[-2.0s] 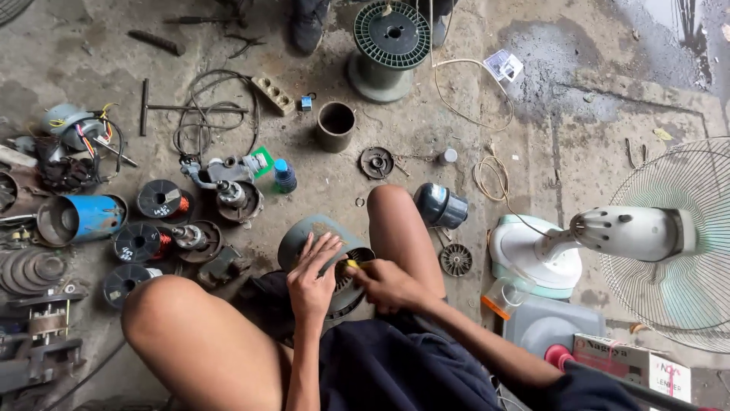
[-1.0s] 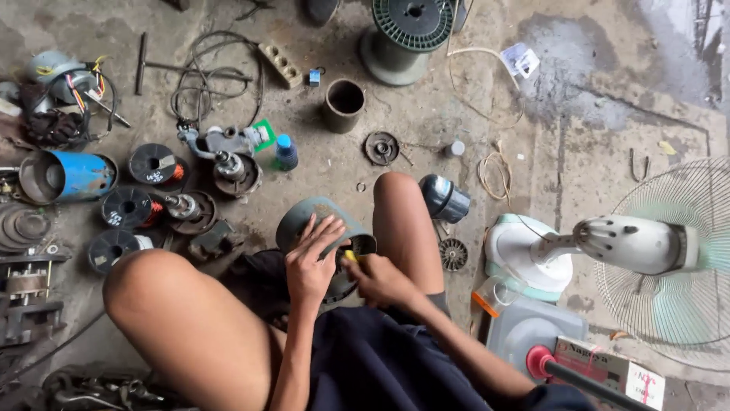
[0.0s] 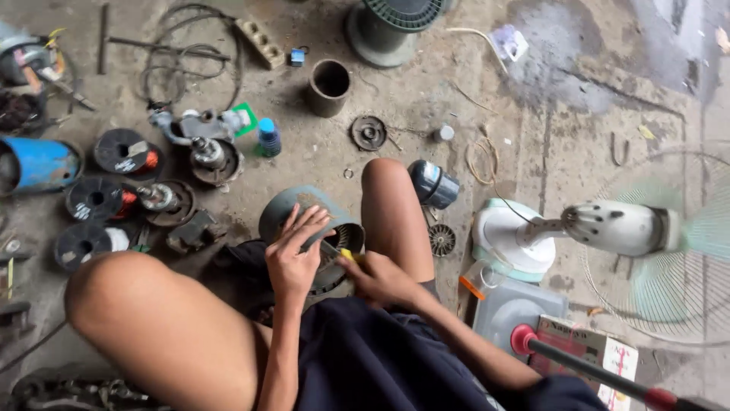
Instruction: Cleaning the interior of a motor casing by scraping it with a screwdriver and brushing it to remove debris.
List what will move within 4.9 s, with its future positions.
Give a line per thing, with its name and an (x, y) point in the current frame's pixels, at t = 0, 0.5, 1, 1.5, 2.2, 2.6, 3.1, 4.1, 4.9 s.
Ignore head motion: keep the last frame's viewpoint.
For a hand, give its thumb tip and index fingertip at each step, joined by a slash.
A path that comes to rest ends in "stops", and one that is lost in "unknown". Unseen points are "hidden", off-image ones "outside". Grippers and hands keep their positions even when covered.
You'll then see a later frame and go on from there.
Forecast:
grey-blue cylindrical motor casing: (310, 231) (302, 226) (301, 224) (307, 221) (306, 217) (300, 219) (311, 243) (319, 243) (317, 238)
wire brush with yellow handle: (338, 252) (326, 243) (339, 252) (321, 240) (321, 236) (326, 241) (346, 261) (345, 256) (331, 244)
left hand: (330, 231)/(328, 223) (330, 224)/(326, 216) (314, 219)/(306, 207) (315, 222)/(312, 208) (316, 229)/(313, 218) (311, 227)/(309, 218) (326, 232)/(321, 225) (333, 241)/(331, 232) (332, 240)/(332, 228)
right hand: (342, 267)/(353, 290) (331, 251)/(337, 274) (351, 262)/(365, 288) (334, 248)/(348, 274) (326, 252)/(340, 263) (342, 259)/(361, 267) (356, 274)/(369, 274) (354, 273)/(358, 268) (345, 258)/(348, 249)

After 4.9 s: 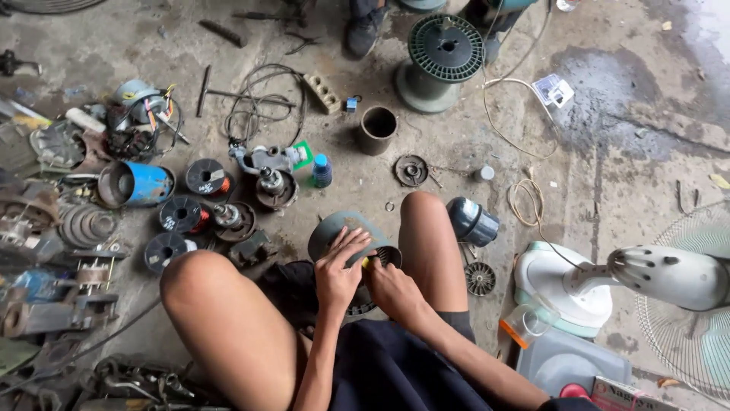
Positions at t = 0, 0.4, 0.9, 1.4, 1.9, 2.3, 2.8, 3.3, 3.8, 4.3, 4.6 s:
wire brush with yellow handle: (366, 263) (368, 263) (380, 272) (372, 257) (378, 262) (379, 264) (386, 276) (371, 267) (364, 261) (395, 282) (393, 279)
right hand: (377, 277)/(381, 269) (374, 277)/(387, 276) (393, 282)/(400, 284) (376, 266)/(385, 263) (391, 271)/(396, 271) (389, 274)/(397, 274) (390, 287)/(405, 292) (381, 287)/(389, 284) (368, 279)/(376, 279) (408, 308)/(421, 308) (413, 310)/(413, 287)

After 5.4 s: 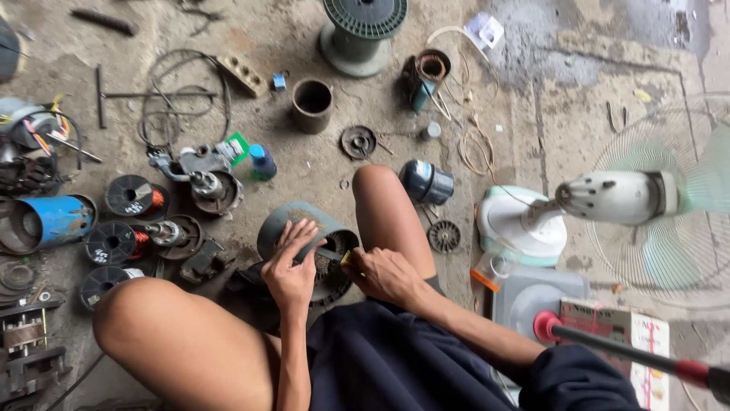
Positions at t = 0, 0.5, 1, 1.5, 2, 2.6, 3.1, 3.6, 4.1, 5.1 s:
wire brush with yellow handle: (338, 258) (338, 248) (341, 263) (344, 252) (384, 260) (377, 271) (374, 275) (388, 242) (384, 248) (410, 238)
left hand: (327, 233)/(319, 231) (321, 239)/(316, 227) (313, 238)/(309, 227) (314, 230)/(306, 228) (309, 224)/(298, 218) (304, 226)/(293, 217) (303, 224)/(292, 218) (311, 222)/(301, 215) (315, 222)/(311, 214) (327, 220)/(321, 208)
right hand: (358, 276)/(365, 262) (351, 258)/(362, 256) (357, 272)/(371, 269) (377, 271)/(378, 248) (410, 274)/(416, 260) (411, 277)/(408, 269) (412, 278)/(409, 263) (419, 256)/(423, 245) (401, 264)/(424, 269) (430, 253)/(453, 264)

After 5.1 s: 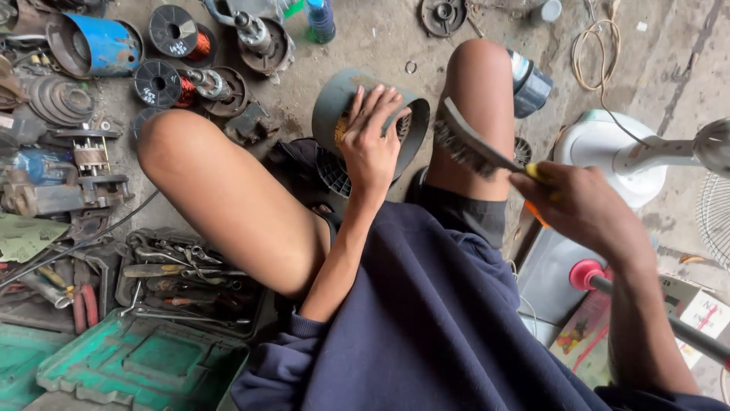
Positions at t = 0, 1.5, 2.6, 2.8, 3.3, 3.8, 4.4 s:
grey-blue cylindrical motor casing: (371, 123) (367, 122) (351, 128) (347, 134) (348, 134) (353, 128) (364, 120)
wire brush with yellow handle: (495, 156) (427, 84) (402, 113) (394, 122) (400, 106) (417, 88) (429, 80)
left hand: (399, 111)/(396, 94) (363, 123)/(359, 112) (361, 156)/(333, 154) (352, 161)/(328, 165) (356, 162)/(336, 169) (362, 160)/(343, 164) (362, 138)/(307, 138)
right hand: (515, 181)/(540, 201) (399, 146)/(429, 113) (396, 155)/(410, 142) (391, 165)/(405, 150) (390, 158)/(405, 139) (401, 140)/(412, 127) (404, 129)/(421, 126)

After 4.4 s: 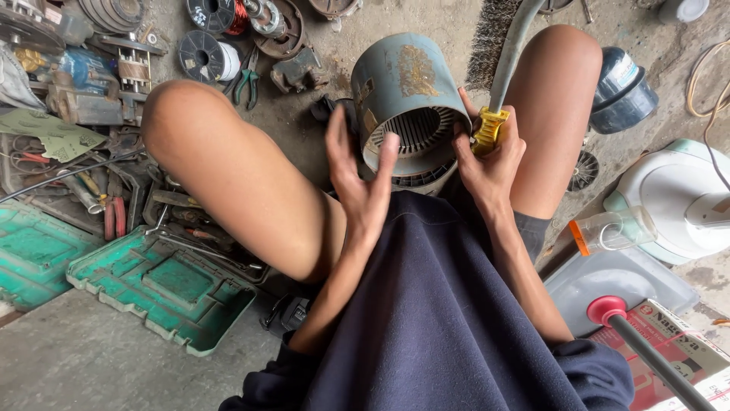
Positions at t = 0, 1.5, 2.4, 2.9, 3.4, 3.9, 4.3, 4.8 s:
grey-blue cylindrical motor casing: (411, 105) (409, 83) (403, 96) (395, 98) (388, 95) (391, 94) (393, 91) (388, 87)
wire brush with yellow handle: (504, 73) (504, 53) (509, 64) (487, 184) (433, 151) (415, 125) (416, 123) (427, 127)
left hand: (401, 131)/(341, 111) (417, 107)/(383, 35) (420, 120)/(390, 47) (423, 116)/(392, 48) (392, 90)/(401, 57) (395, 88)/(404, 59) (402, 91)/(407, 65) (403, 98)/(412, 69)
right hand: (455, 125)/(476, 128) (455, 116)/(479, 115) (467, 129)/(492, 124) (503, 234)/(528, 246) (446, 173)/(468, 175) (429, 146)/(461, 149) (419, 146)/(448, 146) (432, 149)/(448, 141)

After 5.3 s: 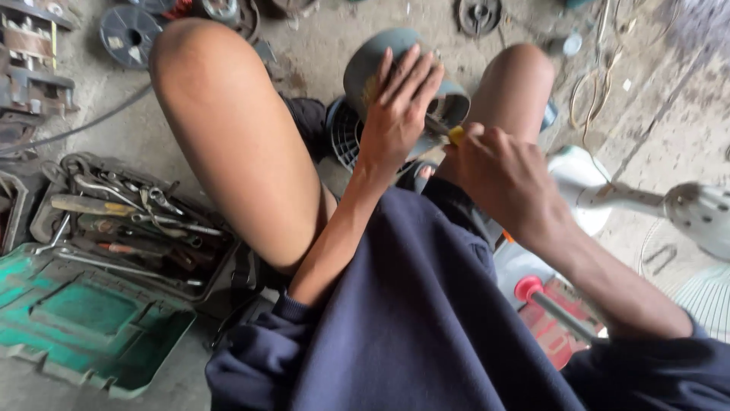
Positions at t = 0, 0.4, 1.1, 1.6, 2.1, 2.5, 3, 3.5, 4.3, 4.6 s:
wire brush with yellow handle: (443, 129) (447, 142) (440, 99) (442, 137) (431, 127) (446, 145) (434, 121) (442, 137) (429, 118) (429, 114)
left hand: (421, 95)/(440, 63) (420, 90)/(438, 56) (428, 92)/(440, 61) (420, 93)/(438, 68) (422, 99)/(446, 77) (423, 99)/(449, 78) (425, 92)/(449, 71) (421, 87)/(442, 64) stops
right hand: (451, 142)/(476, 147) (477, 158)/(486, 137) (453, 121)/(461, 108) (444, 155)/(465, 152) (439, 142)/(452, 143) (450, 160)/(467, 163) (437, 135)/(457, 143) (448, 153)/(469, 158) (428, 135)/(450, 140) (430, 131)/(451, 135)

